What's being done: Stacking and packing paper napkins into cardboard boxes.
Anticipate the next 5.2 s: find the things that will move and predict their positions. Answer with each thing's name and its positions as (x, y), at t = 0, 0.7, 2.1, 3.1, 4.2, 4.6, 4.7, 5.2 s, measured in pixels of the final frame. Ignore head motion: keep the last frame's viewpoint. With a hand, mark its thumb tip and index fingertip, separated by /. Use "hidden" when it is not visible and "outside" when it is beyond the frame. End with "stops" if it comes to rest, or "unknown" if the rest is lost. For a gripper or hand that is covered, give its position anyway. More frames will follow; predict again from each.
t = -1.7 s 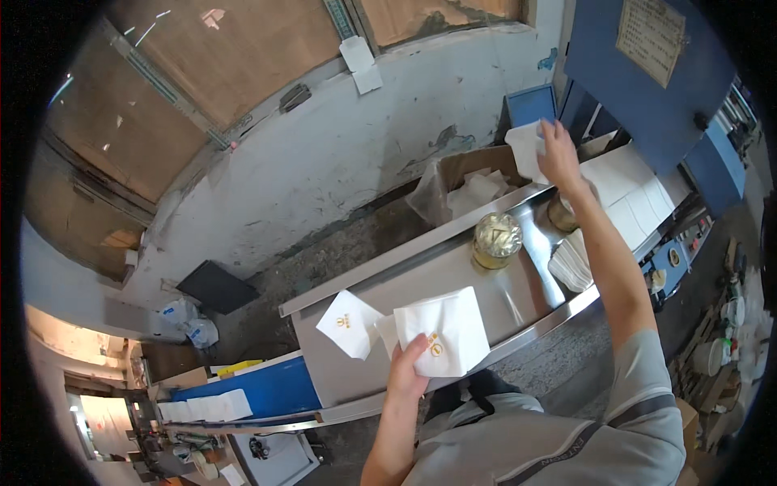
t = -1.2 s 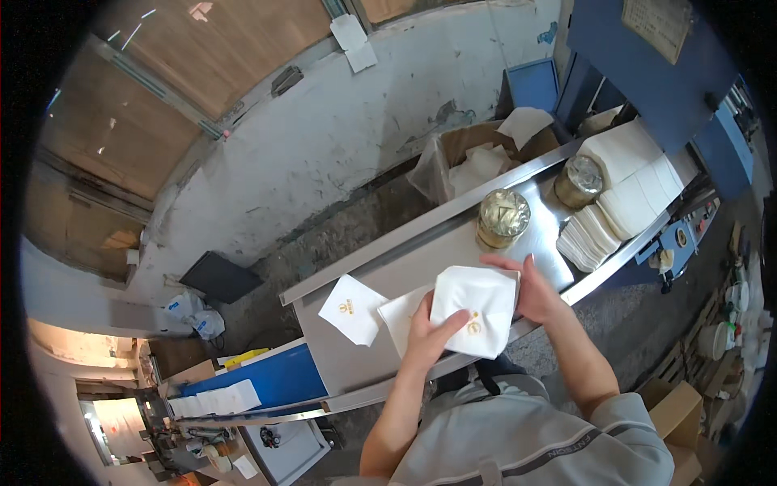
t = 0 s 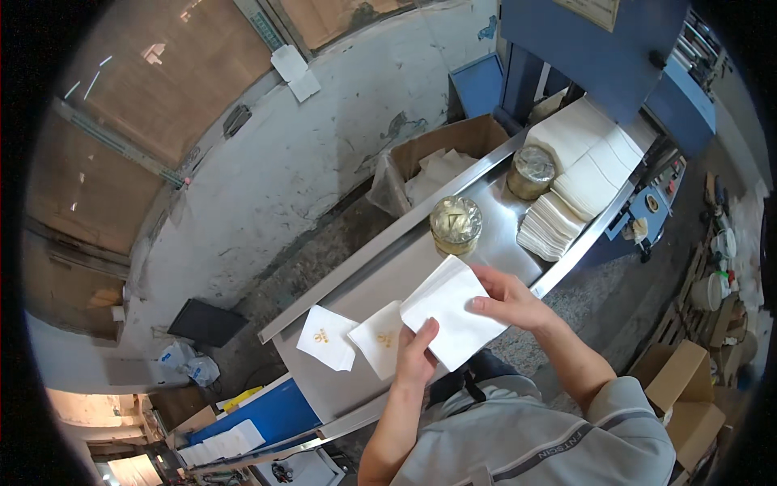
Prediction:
stack of white napkins with gold logo: (452, 312) (481, 283) (466, 295) (455, 298) stops
stack of white napkins with gold logo: (380, 339) (391, 338) (352, 325) (377, 310) (409, 341) (429, 324) (420, 333) (416, 340)
left hand: (436, 319)/(434, 297) (381, 340)/(348, 328) (329, 334)/(337, 309) (355, 326)/(367, 307) (393, 337)/(392, 329) (402, 329)/(398, 313) (385, 336)/(395, 321) (425, 354)/(395, 331)
right hand: (476, 305)/(470, 263) (501, 289)/(502, 264) (489, 297)/(492, 274) (455, 301)/(450, 276) (414, 309)/(412, 308) (426, 303)/(419, 305) (417, 311)/(422, 305) (430, 316)/(418, 321)

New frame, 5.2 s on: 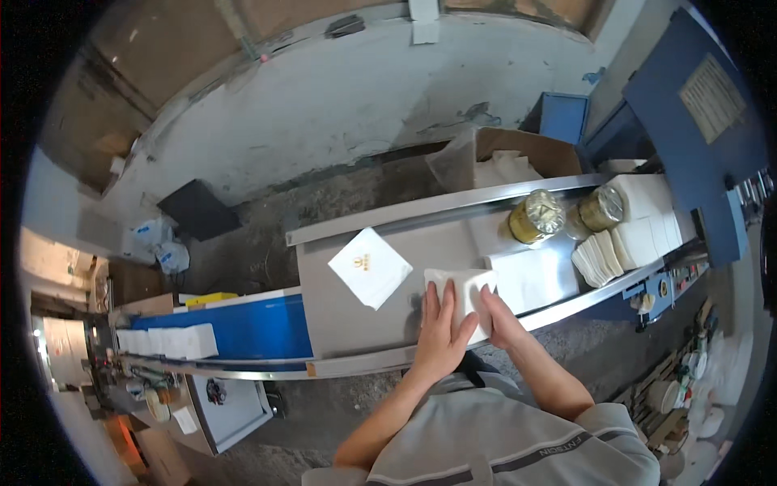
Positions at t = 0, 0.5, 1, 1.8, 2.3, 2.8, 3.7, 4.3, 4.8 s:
stack of white napkins with gold logo: (522, 281) (522, 281) (522, 281) (522, 281) (522, 281) (508, 283) (511, 270) (507, 291) (512, 357)
stack of white napkins with gold logo: (463, 303) (468, 299) (482, 295) (466, 286) (431, 292) (443, 292) (441, 282) stops
left hand: (475, 318)/(448, 285) (468, 315)/(460, 303) (436, 265)/(440, 254) (485, 314)/(464, 283) (414, 295)/(424, 283) (428, 293)/(424, 279) (493, 277)/(488, 270) (498, 287)/(489, 272) (510, 348)/(518, 317)
right hand: (487, 284)/(464, 287) (517, 276)/(473, 273) (534, 273)/(485, 270) (487, 295)/(468, 292) (511, 295)/(508, 280) (519, 291)/(533, 278) (503, 331)/(516, 292) (539, 282)/(524, 266) (532, 355)/(514, 298)

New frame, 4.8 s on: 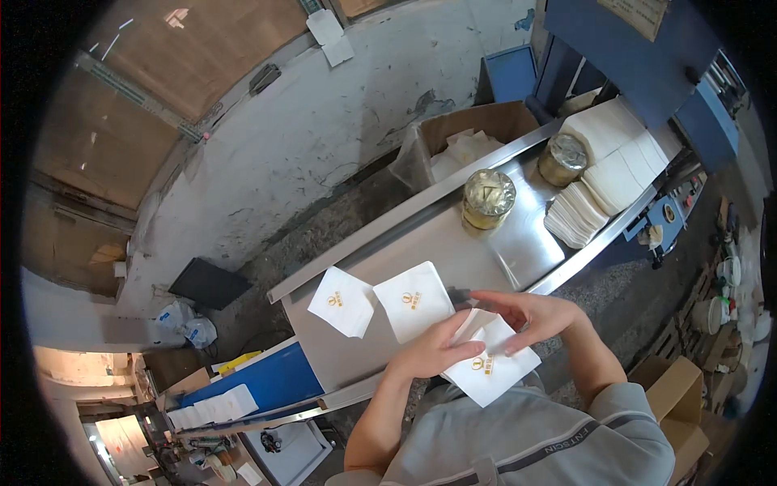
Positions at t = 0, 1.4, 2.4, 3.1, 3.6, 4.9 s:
stack of white napkins with gold logo: (488, 357) (502, 261) (500, 242) (505, 253) (486, 282) (507, 265)
left hand: (485, 349)/(491, 313) (498, 291)/(487, 241) (496, 259)/(482, 237) (496, 274)/(475, 237) (444, 276)/(438, 256) (509, 294)/(487, 256)
right hand: (509, 351)/(477, 296) (521, 284)/(517, 237) (525, 270)/(521, 227) (523, 277)/(520, 242) (505, 273)/(495, 255) (528, 283)/(521, 232)

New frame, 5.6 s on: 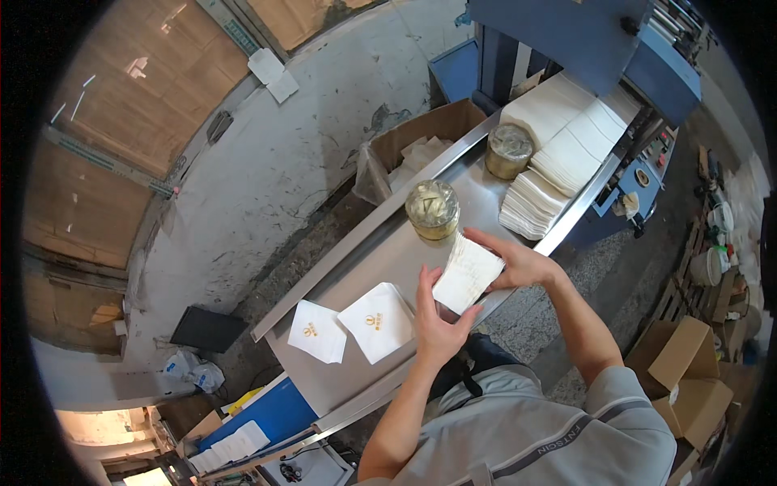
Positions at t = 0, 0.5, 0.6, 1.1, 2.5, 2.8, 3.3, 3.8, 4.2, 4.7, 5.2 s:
stack of white napkins with gold logo: (467, 275) (476, 266) (473, 270) (452, 296) (409, 360) (378, 356) (374, 345) (380, 351) stops
stack of white napkins with gold logo: (317, 332) (317, 332) (317, 332) (317, 332) (317, 328) (298, 342) (308, 346) (314, 333) (333, 320) (327, 313) (351, 282)
left hand: (482, 309)/(426, 265) (477, 295)/(454, 250) (468, 296)/(455, 251) (430, 298)/(427, 259) (353, 343)/(326, 326) (325, 358)/(303, 341) (305, 348)/(290, 340) (299, 337)/(303, 321) (320, 328)/(334, 311) (315, 321)/(327, 304) (349, 319)/(318, 305)
right hand: (492, 292)/(471, 232) (490, 291)/(467, 226) (490, 293)/(465, 232) (466, 294)/(446, 268) (399, 356)/(381, 340) (363, 351)/(356, 339) (360, 334)/(351, 311) (319, 327)/(329, 289) (335, 336)/(337, 275) (349, 297)/(340, 278) (361, 278)/(356, 258)

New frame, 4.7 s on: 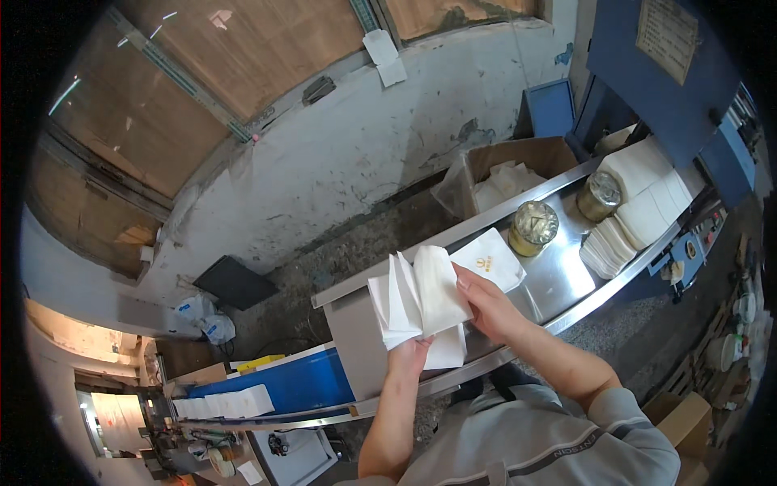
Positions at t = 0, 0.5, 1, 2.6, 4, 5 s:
stack of white napkins with gold logo: (421, 295) (454, 272) (478, 266) (492, 267) (411, 330) (406, 331)
left hand: (403, 300)/(415, 288) (440, 308)/(407, 287) (427, 330)/(406, 322) (474, 270)/(463, 258) (385, 331)/(395, 334) (404, 335)/(367, 323)
right hand: (460, 284)/(445, 265) (468, 271)/(463, 252) (494, 280)/(490, 257) (515, 321)/(513, 299) (434, 318)/(432, 313) (434, 327)/(436, 308)

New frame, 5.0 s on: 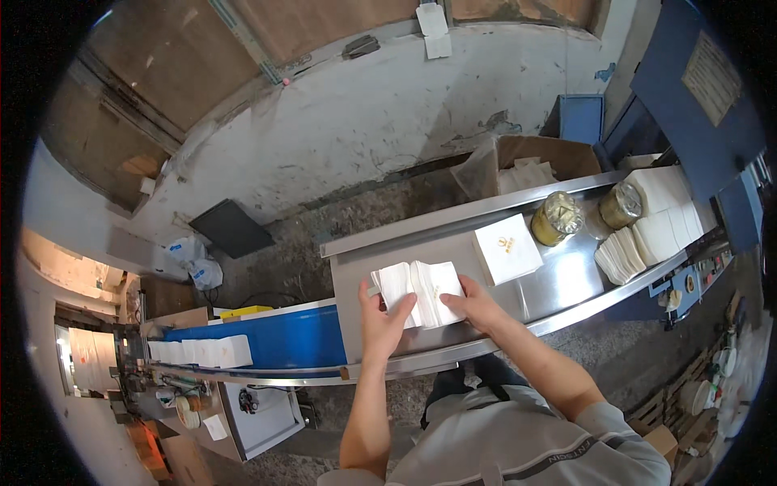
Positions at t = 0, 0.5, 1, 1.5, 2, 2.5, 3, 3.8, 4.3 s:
stack of white napkins with gold logo: (384, 304) (384, 304) (384, 304) (384, 304) (384, 304) (384, 304) (384, 304) (396, 317) (423, 302)
stack of white napkins with gold logo: (419, 294) (420, 293) (437, 290) (439, 289) (441, 287) (437, 290) (448, 286) (444, 286) (450, 292)
left hand: (415, 298)/(375, 281) (428, 299)/(402, 279) (443, 301)/(417, 279) (441, 301)/(424, 284) (452, 305)/(424, 278) (448, 300)/(424, 278) (428, 296)/(439, 290) (395, 324)/(383, 315) (446, 350)/(423, 305)
right hand: (444, 297)/(447, 278) (448, 295)/(440, 277) (470, 311)/(469, 275) (462, 326)/(464, 277) (462, 264)/(458, 247) (454, 282)/(448, 254) (446, 310)/(483, 247) (450, 309)/(481, 248) (469, 336)/(470, 274)

